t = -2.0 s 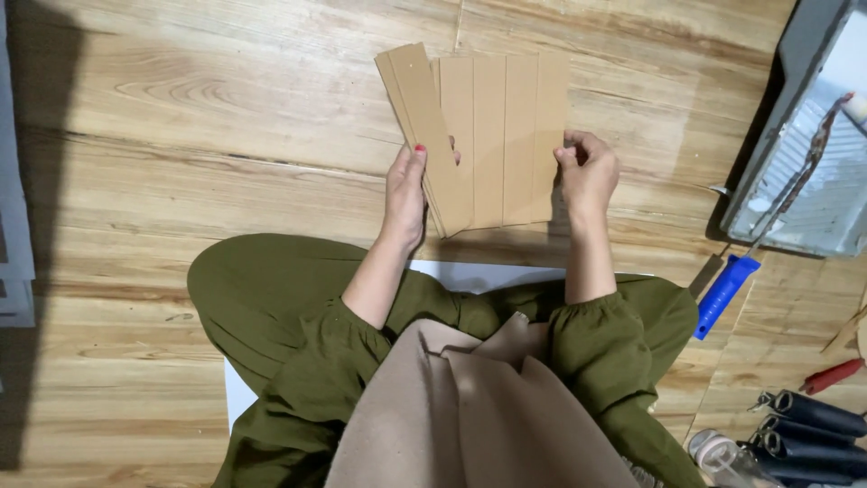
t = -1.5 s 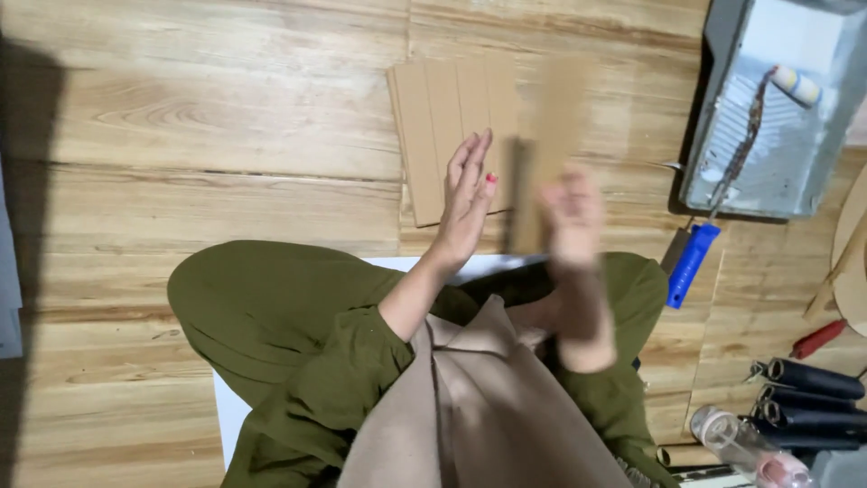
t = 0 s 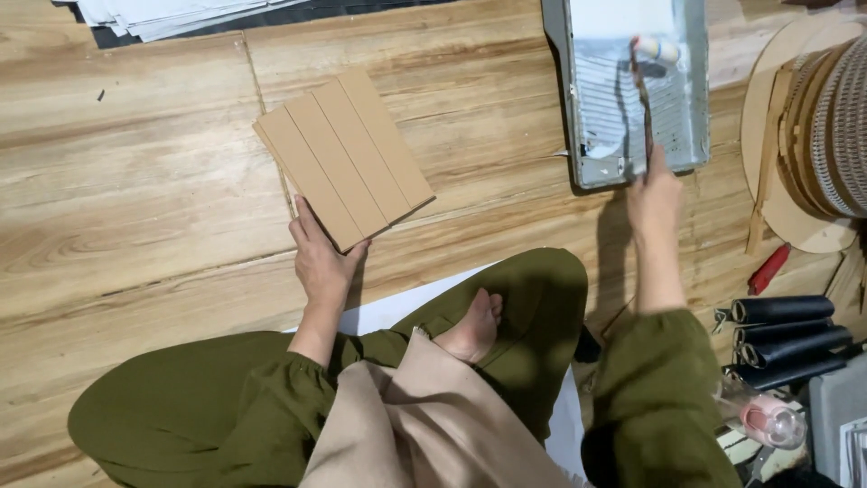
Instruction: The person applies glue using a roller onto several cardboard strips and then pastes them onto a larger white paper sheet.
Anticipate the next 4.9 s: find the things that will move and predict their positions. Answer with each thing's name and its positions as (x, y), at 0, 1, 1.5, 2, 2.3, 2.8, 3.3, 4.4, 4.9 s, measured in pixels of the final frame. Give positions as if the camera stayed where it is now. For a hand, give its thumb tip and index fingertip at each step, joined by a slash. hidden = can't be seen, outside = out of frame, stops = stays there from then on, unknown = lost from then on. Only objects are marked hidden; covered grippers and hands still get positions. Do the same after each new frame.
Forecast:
paint roller with blue handle: (649, 142) (447, 264) (436, 269) (384, 204) (379, 233) (347, 238) (398, 296) (403, 273) (435, 259)
left hand: (369, 248)/(296, 197) (359, 254)/(308, 213) (356, 252)/(308, 208) (359, 252)/(310, 209) (362, 252)/(310, 215) (366, 247)/(334, 229) (338, 251)/(321, 230) (318, 234)/(301, 225) (325, 234)/(305, 225)
right hand: (641, 175)/(650, 147) (498, 305)/(458, 269) (483, 319)/(454, 276) (434, 246)/(408, 212) (429, 269)/(400, 239) (402, 271)/(367, 240) (457, 332)/(424, 300) (459, 316)/(427, 272) (484, 297)/(456, 256)

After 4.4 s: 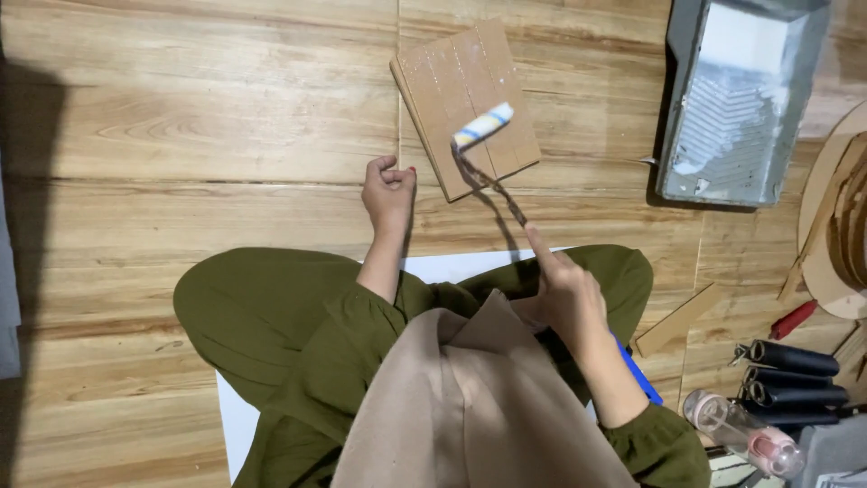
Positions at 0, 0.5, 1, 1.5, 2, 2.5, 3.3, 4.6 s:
paint roller with blue handle: (522, 220) (556, 213) (567, 216) (545, 131) (733, 152) (716, 157) (716, 157) (720, 166)
set of overlapping cardboard strips: (466, 110) (466, 110) (466, 110) (466, 110) (466, 110) (466, 110) (434, 102) (128, 157)
left hand: (409, 173)/(393, 160) (415, 175)/(397, 161) (408, 175)/(392, 163) (424, 176)/(407, 158) (410, 168)/(400, 147) (418, 163)/(400, 144) (393, 163)/(383, 150) (106, 239)/(102, 236)
right hand: (548, 278)/(527, 229) (576, 265)/(556, 221) (582, 269)/(560, 227) (556, 181)/(530, 145) (718, 181)/(725, 168) (545, 125)/(543, 110) (507, 131)/(501, 128) (705, 168)/(733, 161)

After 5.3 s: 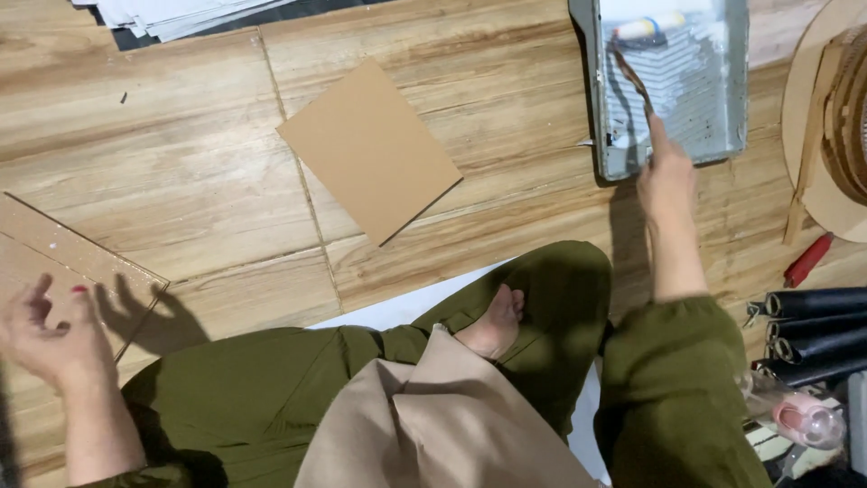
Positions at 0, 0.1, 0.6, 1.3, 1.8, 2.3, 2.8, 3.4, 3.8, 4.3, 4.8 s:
paint roller with blue handle: (652, 117) (665, 154) (664, 115) (695, 119) (446, 279) (415, 260) (374, 227) (352, 281) (343, 282) (391, 301) (388, 263)
left hand: (78, 297)/(45, 280) (105, 279)/(76, 260) (124, 281)/(105, 266) (133, 293)/(113, 282) (360, 250)/(347, 245) (361, 248)/(355, 242) (362, 250)/(355, 243) (367, 249)/(363, 247) (293, 246)/(291, 238) (268, 240)/(260, 232) (302, 239)/(298, 227)
right hand: (656, 162)/(652, 116) (681, 211)/(669, 157) (666, 151)/(661, 115) (697, 143)/(690, 110) (509, 326)/(474, 278) (484, 291)/(455, 253) (459, 260)/(426, 220) (436, 305)/(400, 271) (432, 339)/(384, 263) (465, 327)/(423, 290) (458, 287)/(429, 250)

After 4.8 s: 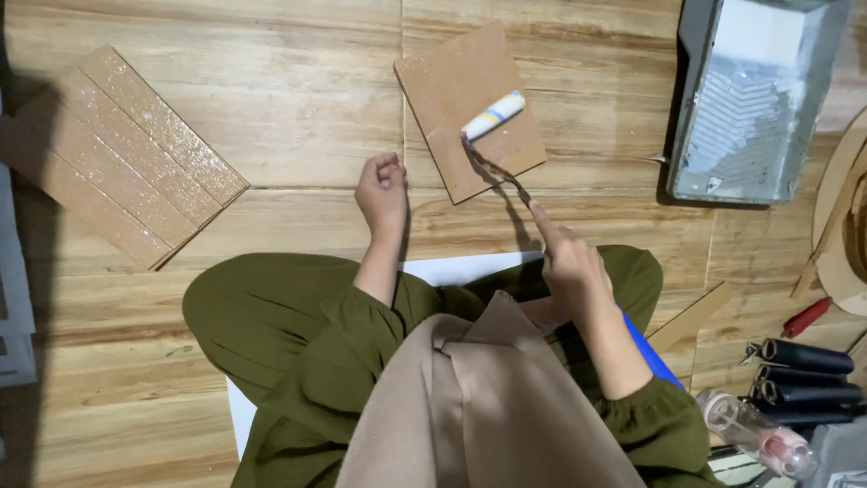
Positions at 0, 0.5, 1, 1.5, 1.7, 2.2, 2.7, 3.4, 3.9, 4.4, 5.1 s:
paint roller with blue handle: (527, 199) (550, 202) (544, 194) (649, 86) (710, 158) (514, 96) (514, 91) (517, 65) (653, 82) (773, 97) (735, 212)
rectangular brown cardboard sheet: (470, 113) (470, 113) (470, 113) (470, 113) (449, 91) (446, 95) (440, 94) (378, 77) outside outside outside
left hand: (393, 170)/(392, 158) (414, 178)/(415, 160) (422, 182)/(417, 160) (435, 173)/(411, 155) (436, 164)/(410, 155) (426, 153)/(406, 157) (423, 151)/(408, 152) (342, 151)/(339, 139) (159, 94)/(147, 77) (153, 37)/(119, 14) (207, 69)/(190, 40)
right hand: (555, 246)/(531, 207) (575, 248)/(554, 207) (570, 241)/(549, 202) (643, 149)/(652, 90) (703, 191)/(738, 159) (516, 102)/(514, 93) (513, 99)/(516, 112) (522, 84)/(518, 75) unknown

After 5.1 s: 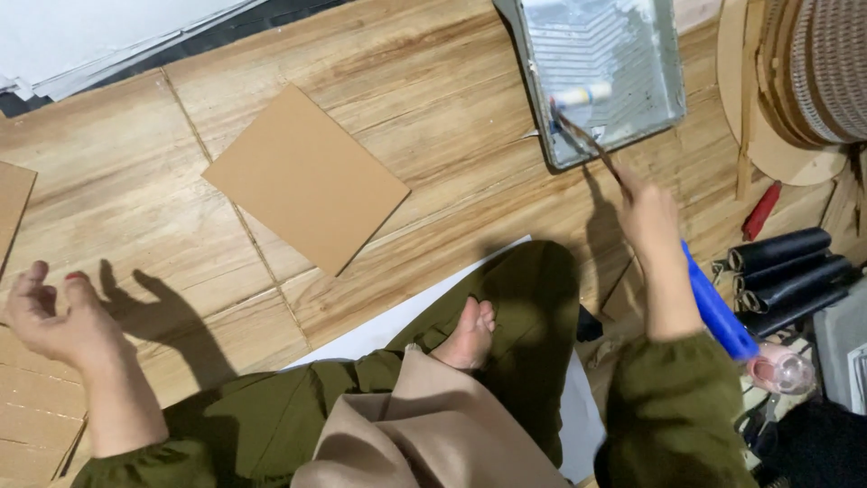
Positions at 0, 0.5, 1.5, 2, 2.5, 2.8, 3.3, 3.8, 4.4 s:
paint roller with blue handle: (623, 183) (649, 175) (589, 66) (622, 99) (439, 243) (357, 192) (403, 236) (371, 254) (401, 273)
left hand: (74, 281)/(42, 269) (89, 294)/(67, 279) (116, 293)/(94, 276) (130, 291)/(106, 273) (324, 268)/(320, 266) (318, 272)/(318, 273) (320, 272)/(324, 270) (316, 269)/(322, 268) (305, 274)/(311, 274)
right hand: (627, 192)/(610, 159) (651, 174)/(636, 145) (603, 81)/(567, 49) (624, 104)/(599, 77) (472, 269)/(432, 237) (378, 217)/(342, 186) (422, 258)/(389, 227) (399, 270)/(360, 248) (429, 293)/(386, 266)

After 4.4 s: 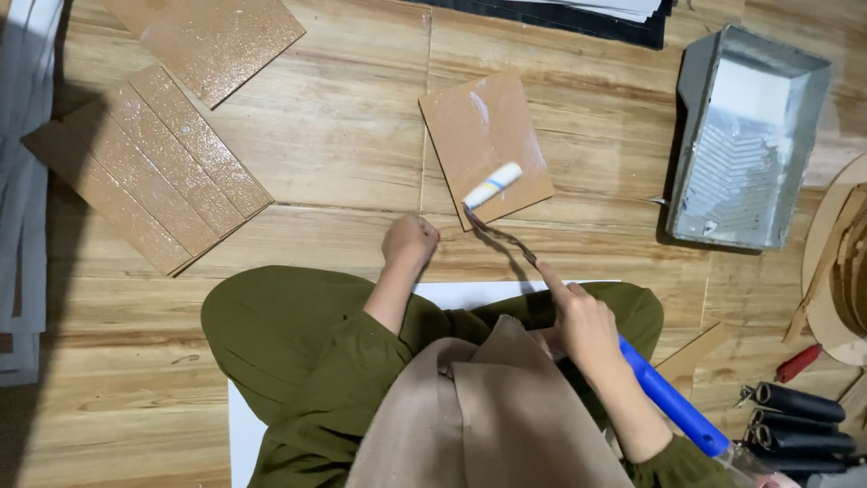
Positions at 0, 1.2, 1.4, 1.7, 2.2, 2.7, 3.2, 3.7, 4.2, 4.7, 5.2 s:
paint roller with blue handle: (547, 272) (550, 326) (567, 309) (565, 306) (579, 277) (589, 277) (554, 175) (502, 170) (565, 253) (564, 250) (579, 247)
rectangular brown cardboard sheet: (486, 150) (486, 150) (486, 150) (486, 150) (486, 150) (486, 150) (486, 150) (486, 150) (486, 150) (469, 135) (475, 128)
left hand: (436, 236)/(440, 239) (409, 207)/(409, 197) (405, 204)/(406, 194) (406, 203)/(407, 194) (402, 203)/(403, 195) (403, 200)/(404, 192) (402, 197)/(403, 188) (415, 205)/(416, 196) (467, 205)/(445, 192) (467, 185)/(439, 185) (449, 185)/(447, 175)
right hand: (565, 301)/(537, 260) (562, 357)/(541, 317) (581, 341)/(558, 299) (579, 337)/(556, 293) (594, 304)/(571, 267) (604, 302)/(582, 267) (561, 195)/(537, 162) (512, 196)/(488, 159) (575, 278)/(557, 242) (572, 267)/(554, 235) (586, 255)/(571, 229)

